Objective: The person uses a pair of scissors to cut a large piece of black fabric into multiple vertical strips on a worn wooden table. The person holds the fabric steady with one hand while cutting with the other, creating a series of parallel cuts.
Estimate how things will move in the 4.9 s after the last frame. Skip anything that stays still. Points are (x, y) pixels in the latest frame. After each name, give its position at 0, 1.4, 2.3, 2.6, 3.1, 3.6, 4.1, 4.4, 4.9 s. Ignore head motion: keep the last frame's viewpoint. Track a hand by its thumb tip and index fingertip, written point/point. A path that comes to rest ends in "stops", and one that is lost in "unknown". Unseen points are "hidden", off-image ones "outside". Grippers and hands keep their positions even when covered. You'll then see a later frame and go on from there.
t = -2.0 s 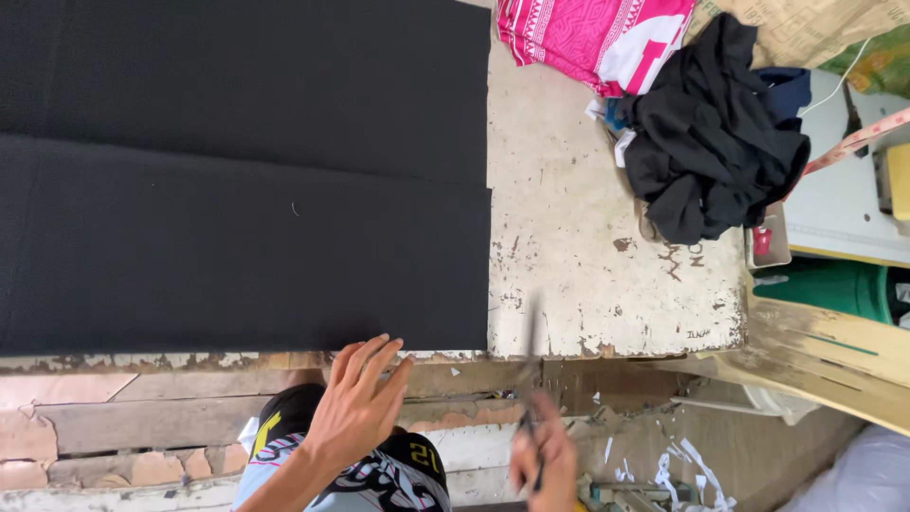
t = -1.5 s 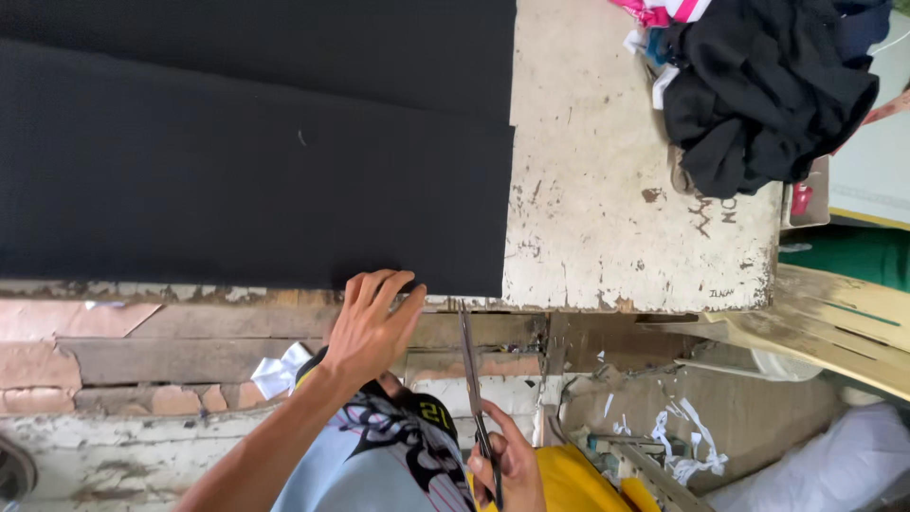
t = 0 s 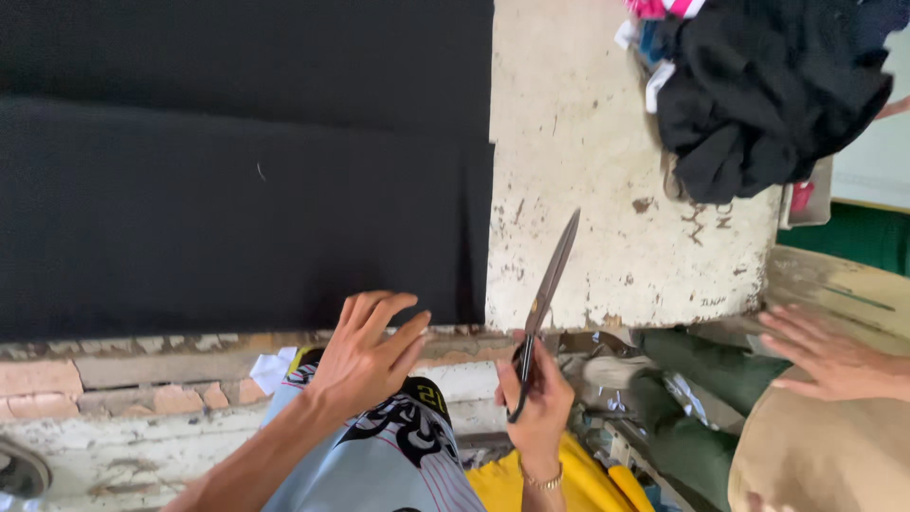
large black-handled scissors: (537, 316) (559, 58) (515, 389) (501, 411) (484, 391) (485, 381) (486, 379) (486, 363) (485, 360)
left hand: (420, 333)/(425, 317) (419, 154)/(422, 141) (456, 336)/(469, 321) (456, 317)/(457, 313) (461, 326)/(465, 319) (460, 323)/(466, 318) (453, 319)/(464, 313) stops
right hand: (504, 365)/(509, 344) (529, 108)/(535, 99) (509, 437)/(514, 402) (499, 461)/(494, 424) (467, 436)/(470, 405) (464, 420)/(471, 404) (464, 419)/(471, 409) (463, 403)/(472, 387) (463, 397)/(471, 386)

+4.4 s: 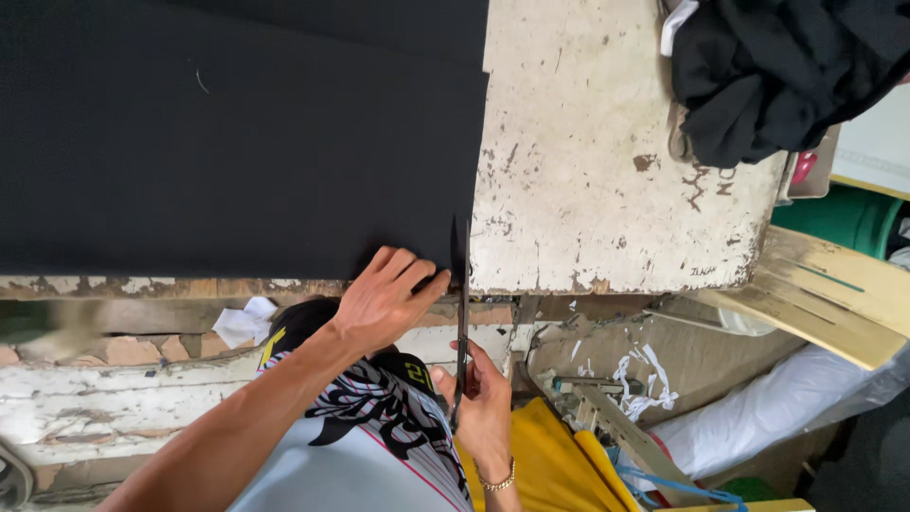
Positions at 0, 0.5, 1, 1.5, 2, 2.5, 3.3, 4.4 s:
large black-handled scissors: (464, 324) (462, 321) (462, 295) (466, 260) (471, 237) (470, 227) (475, 182) (566, 282)
left hand: (426, 275)/(443, 272) (428, 275)/(441, 271) (424, 272)/(441, 271) (430, 278)/(442, 268) (420, 291)/(433, 274) (422, 301)/(428, 287) (428, 293)/(435, 278) (499, 198)/(509, 144)
right hand: (436, 366)/(447, 349) (436, 360)/(446, 348) (431, 333)/(443, 319) (434, 303)/(445, 297) (434, 281)/(449, 268) (436, 268)/(446, 271) (443, 218)/(460, 225) (538, 292)/(521, 314)

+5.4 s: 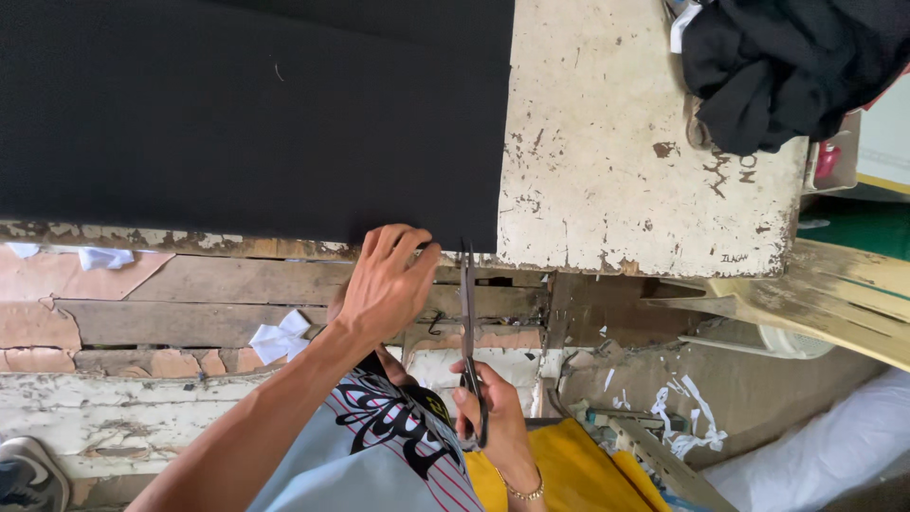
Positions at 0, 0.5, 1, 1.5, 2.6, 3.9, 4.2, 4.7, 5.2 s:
large black-handled scissors: (469, 346) (456, 314) (450, 305) (451, 305) (453, 307) (457, 281) (458, 283) (458, 250) (462, 241)
left hand: (431, 257)/(432, 252) (435, 244)/(442, 239) (429, 244)/(444, 237) (427, 245)/(441, 240) (425, 245)/(442, 243) (428, 245)/(440, 240) (426, 241)/(437, 232) (428, 248)/(437, 240) (421, 242)/(432, 234)
right hand: (452, 388)/(449, 374) (428, 358)/(433, 343) (423, 347)/(428, 334) (423, 343)/(429, 336) (427, 347)/(433, 340) (428, 318)/(438, 321) (423, 323)/(437, 327) (431, 285)/(439, 291) (434, 277)/(440, 279)

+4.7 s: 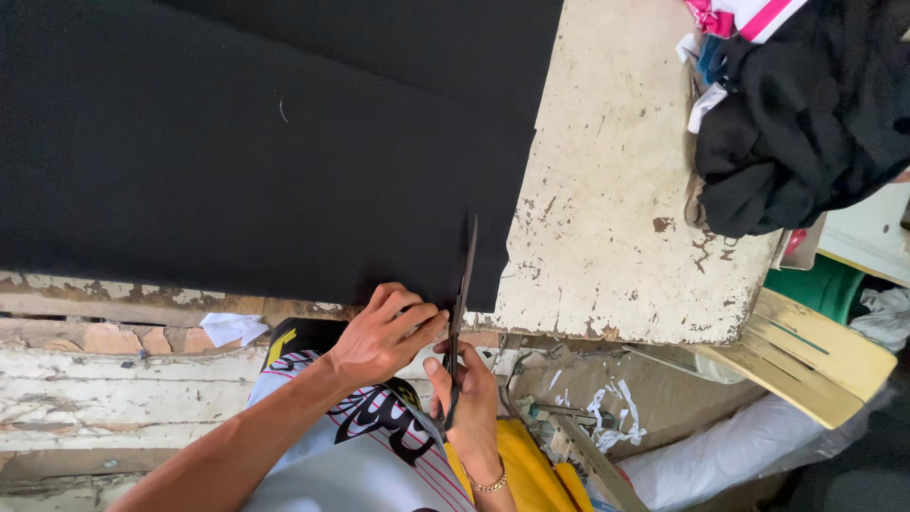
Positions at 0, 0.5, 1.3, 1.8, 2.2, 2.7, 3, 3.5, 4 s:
large black-handled scissors: (458, 319) (463, 309) (473, 272) (472, 253) (479, 241) (481, 223) (484, 209) (482, 212) (530, 362)
left hand: (432, 325)/(442, 316) (426, 320)/(437, 310) (427, 320)/(427, 320) (429, 313)/(434, 306) (433, 318)/(445, 304) (434, 318)/(448, 312) (439, 323)/(457, 306) (439, 319)/(455, 305) (468, 346)/(483, 297)
right hand: (428, 358)/(433, 355) (432, 349)/(436, 343) (442, 309)/(446, 313) (442, 293)/(450, 301) (453, 281)/(455, 283) (450, 263)/(459, 268) (457, 245)/(459, 256) (448, 245)/(456, 254) (515, 402)/(499, 383)

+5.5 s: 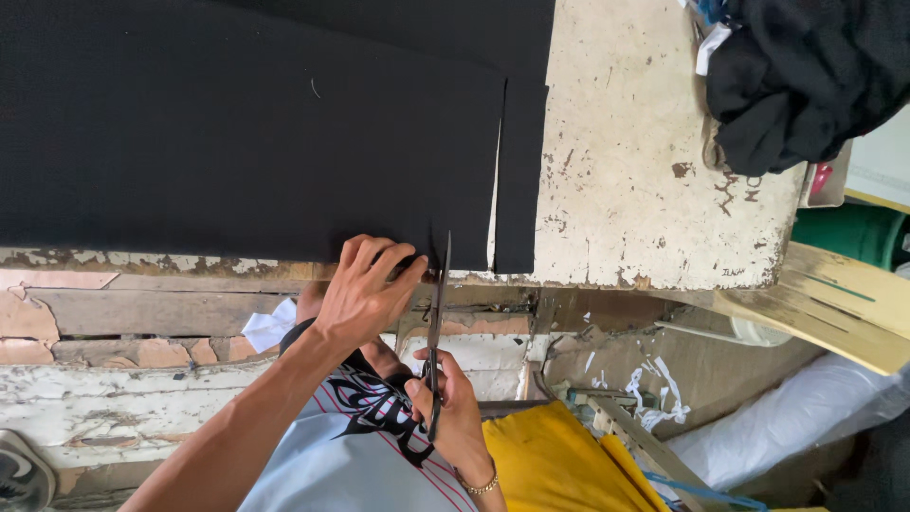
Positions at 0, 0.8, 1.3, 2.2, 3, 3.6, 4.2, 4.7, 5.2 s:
large black-handled scissors: (435, 333) (436, 330) (437, 329) (438, 327) (439, 301) (441, 296) (444, 260) (445, 263) (447, 228)
left hand: (413, 265)/(421, 260) (410, 265)/(423, 261) (410, 265)/(424, 262) (411, 264)/(422, 262) (404, 266)/(420, 263) (408, 268)/(419, 261) (404, 278)/(418, 263) (404, 270)/(416, 263) (406, 267)/(405, 274)
right hand: (408, 379)/(413, 360) (408, 370)/(415, 365) (409, 371)/(415, 364) (409, 367)/(417, 369) (410, 341)/(418, 336) (407, 335)/(421, 341) (415, 297)/(420, 303) (414, 297)/(420, 298) (412, 265)/(420, 271)

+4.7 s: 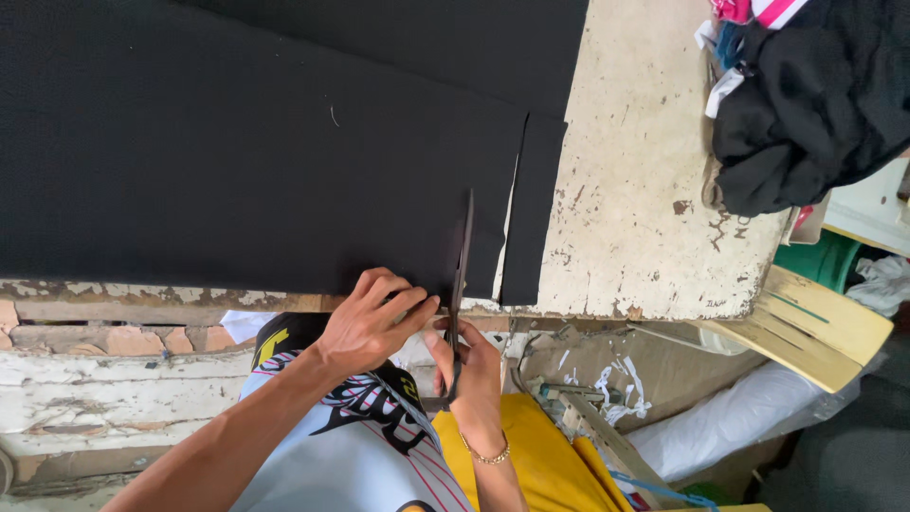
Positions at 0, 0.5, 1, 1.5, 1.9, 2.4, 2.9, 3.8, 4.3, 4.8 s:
large black-handled scissors: (456, 297) (462, 264) (468, 237) (466, 239) (474, 208) (475, 206) (479, 195) (531, 401) (437, 410) (401, 397)
left hand: (419, 309)/(432, 301) (421, 306)/(419, 311) (422, 305)/(435, 299) (424, 304)/(433, 296) (423, 304)/(433, 298) (423, 303)/(433, 298) (431, 295)/(435, 291) (510, 369)/(524, 302) (353, 340)/(349, 290) (371, 328)/(376, 295)
right hand: (426, 332)/(429, 329) (427, 303)/(432, 304) (436, 272)/(445, 294) (430, 275)/(439, 290) (443, 244)/(449, 257) (447, 242)/(449, 255) (445, 230)/(456, 240) (514, 438)/(501, 405) (413, 458)/(417, 428) (376, 445)/(376, 417)

